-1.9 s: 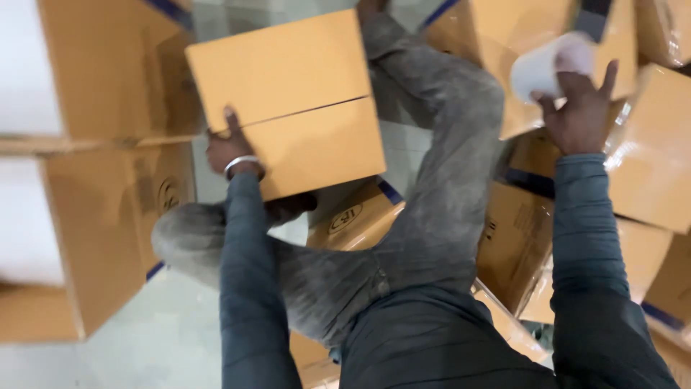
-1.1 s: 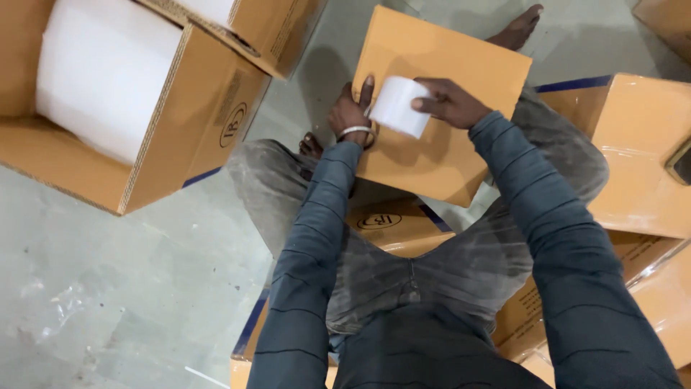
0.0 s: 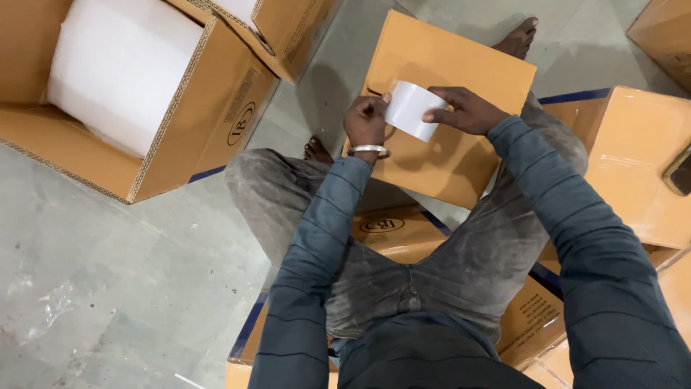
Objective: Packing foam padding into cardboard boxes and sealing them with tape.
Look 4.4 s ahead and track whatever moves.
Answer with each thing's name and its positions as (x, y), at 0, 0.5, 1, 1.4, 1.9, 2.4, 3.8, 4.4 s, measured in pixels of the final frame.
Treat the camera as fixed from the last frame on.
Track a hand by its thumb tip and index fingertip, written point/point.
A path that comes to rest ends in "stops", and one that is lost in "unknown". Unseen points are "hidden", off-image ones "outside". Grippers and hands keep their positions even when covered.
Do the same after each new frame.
closed brown cardboard box: (443, 110) (443, 110) (445, 103) (441, 90) (449, 96) (472, 109) (442, 89) (478, 77)
roll of clear packing tape: (415, 110) (428, 118) (422, 105) (419, 109) (425, 109) (423, 115) (474, 158) (449, 160)
left hand: (386, 97)/(382, 106) (367, 83)/(369, 98) (358, 81)/(363, 96) (369, 96)/(372, 109) (370, 94)/(363, 92) (396, 79)/(384, 65) (359, 4)/(337, 23) (432, 64)/(409, 23)
right hand: (423, 116)/(423, 102) (422, 126)/(433, 110) (402, 88)/(424, 83) (399, 90)/(419, 88) (407, 90)/(425, 89) (408, 90)/(422, 89) (464, 150)/(470, 149) (443, 147)/(445, 145)

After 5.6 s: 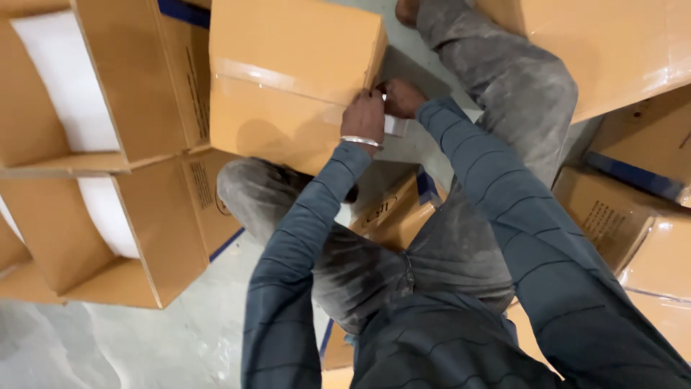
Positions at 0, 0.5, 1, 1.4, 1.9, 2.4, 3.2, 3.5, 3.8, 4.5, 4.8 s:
closed brown cardboard box: (294, 86) (280, 74) (278, 78) (279, 77) (271, 73) (283, 78) (296, 75) (279, 71) stops
roll of clear packing tape: (395, 115) (391, 109) (387, 125) (398, 106) (404, 100) (372, 98) (381, 17) (347, 58) (351, 52) (329, 38) (328, 32)
left hand: (372, 109)/(373, 98) (376, 83)/(375, 87) (374, 88)/(372, 91) (376, 86)/(374, 90) (367, 86)/(366, 81) (237, 78)/(204, 77) (277, 129)/(256, 149) (308, 75)/(279, 47) (331, 38)/(329, 25) outside outside
right hand: (374, 106)/(374, 98) (373, 100)/(370, 87) (376, 103)/(375, 96) (373, 109)/(379, 104) (397, 92)/(395, 90) (375, 93)/(378, 86) (378, 12)/outside (348, 54)/(339, 21) (338, 65)/outside (325, 65)/(321, 4) (324, 62)/(317, 5)

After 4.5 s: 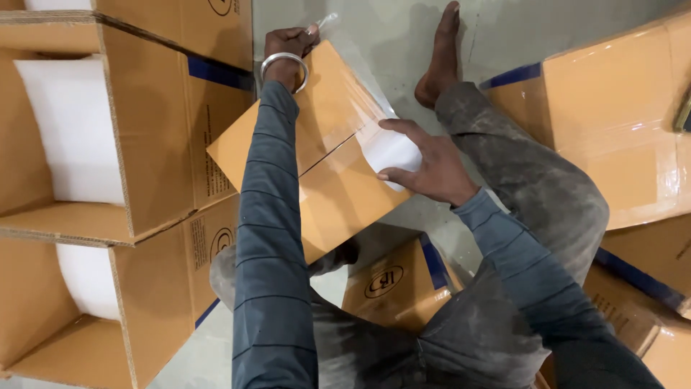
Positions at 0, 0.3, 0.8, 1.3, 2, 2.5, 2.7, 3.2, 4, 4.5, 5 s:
closed brown cardboard box: (313, 153) (315, 153) (313, 154) (321, 153) (328, 155) (321, 159) (328, 164) (316, 167) (316, 161) (307, 152) (297, 142)
roll of clear packing tape: (389, 153) (390, 149) (396, 152) (444, 199) (439, 195) (434, 193) (434, 192) (424, 182) (419, 168) (417, 177) (407, 177)
left hand: (315, 28)/(313, 34) (321, 39)/(318, 56) (303, 23)/(294, 39) (309, 22)/(305, 41) (398, 145)/(398, 120) (341, 45)/(316, 46) (364, 77)/(337, 80) (425, 169)/(411, 154) (416, 151)/(405, 139) (420, 151)/(413, 137) (419, 139)/(413, 139)
right hand: (381, 178)/(386, 122) (381, 175)/(383, 124) (388, 171)/(389, 125) (433, 200)/(433, 187) (425, 190)/(430, 188) (422, 189)/(427, 187) (421, 187)/(427, 185) (408, 177)/(416, 166) (403, 166)/(406, 156) (404, 167)/(420, 139) (404, 151)/(420, 132)

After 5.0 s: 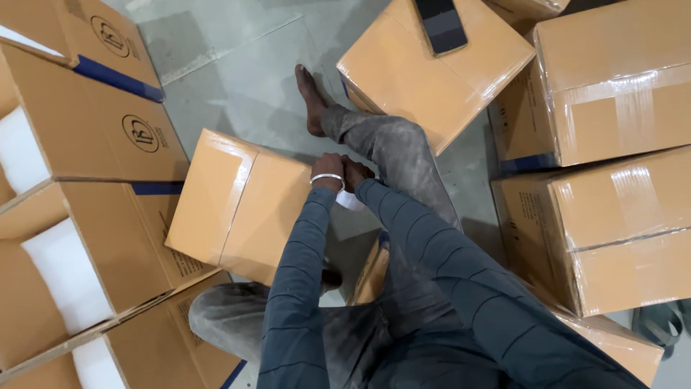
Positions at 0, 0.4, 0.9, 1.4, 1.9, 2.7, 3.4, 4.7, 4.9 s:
closed brown cardboard box: (243, 207) (244, 203) (239, 201) (240, 203) (239, 204) (246, 203) (254, 185) (258, 190) (238, 193)
roll of clear packing tape: (350, 194) (348, 192) (344, 192) (365, 201) (373, 168) (361, 163) (275, 200) (248, 205) (255, 202)
left hand: (337, 162)/(335, 165) (338, 162)/(335, 163) (333, 159)/(331, 162) (332, 156)/(331, 157) (315, 174)/(308, 159) (223, 240)/(214, 246) (251, 198)/(250, 190) (229, 174)/(228, 175) (219, 157)/(225, 165)
right hand: (334, 177)/(340, 158) (338, 178)/(338, 161) (336, 170)/(336, 169) (348, 200)/(349, 196) (382, 164)/(379, 165) (365, 157)/(366, 155) (261, 204)/(245, 193) (247, 217)/(237, 182) (251, 212)/(253, 179)

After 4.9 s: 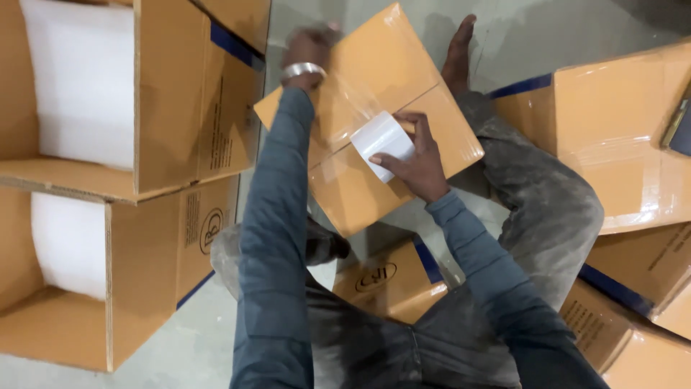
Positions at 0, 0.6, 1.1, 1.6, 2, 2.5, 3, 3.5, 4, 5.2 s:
closed brown cardboard box: (369, 119) (381, 107) (380, 108) (385, 118) (377, 113) (361, 89) (371, 92) (364, 84) (371, 92) (388, 107)
roll of clear packing tape: (382, 145) (432, 196) (425, 195) (437, 173) (423, 167) (412, 164) (404, 170) (443, 170) (572, 136) (426, 183)
left hand: (324, 34)/(316, 45) (341, 13)/(327, 39) (345, 20)/(331, 35) (452, 190)/(435, 142) (423, 165)/(424, 149) (424, 145)/(420, 146) (427, 149)/(421, 147) (429, 137)/(423, 138) (413, 165)/(428, 141) (367, 170)/(339, 158)
right hand: (373, 155)/(397, 116) (424, 187)/(428, 186) (420, 185)/(424, 181) (428, 169)/(427, 167) (421, 163)/(418, 147) (410, 160)/(411, 144) (410, 148)/(408, 143) (428, 165)/(428, 157) (596, 140)/(584, 130) (441, 161)/(436, 159)

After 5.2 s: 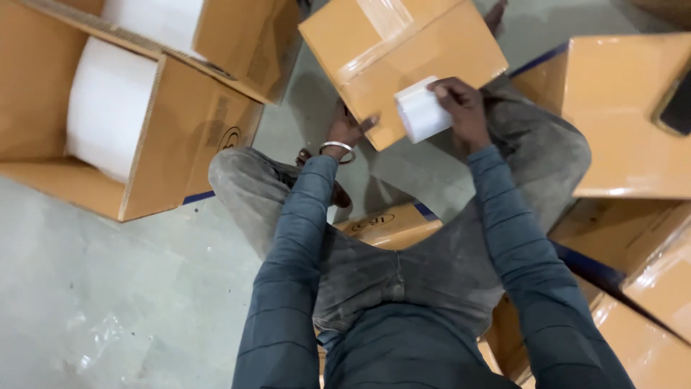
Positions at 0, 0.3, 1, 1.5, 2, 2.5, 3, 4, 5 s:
closed brown cardboard box: (402, 54) (410, 53) (410, 53) (410, 53) (410, 50) (410, 46) (416, 50) (413, 28) (399, 37)
roll of clear packing tape: (424, 109) (360, 107) (340, 86) (339, 80) (339, 86) (400, 154) (406, 161) (384, 143) (373, 159)
left hand: (371, 115)/(347, 103) (352, 87)/(349, 71) (308, 25)/(304, 38) (294, 40)/(301, 45) (303, 37)/(307, 44) (308, 28)/(307, 36) (307, 30)/(308, 27) (374, 83)/(328, 81) (388, 124)/(383, 124)
right hand: (441, 88)/(437, 89) (358, 77)/(350, 78) (329, 96)/(335, 53) (328, 86)/(334, 51) (330, 89)/(335, 56) (392, 160)/(393, 140) (399, 154)/(400, 154) (374, 134)/(375, 134) (379, 134)/(382, 128)

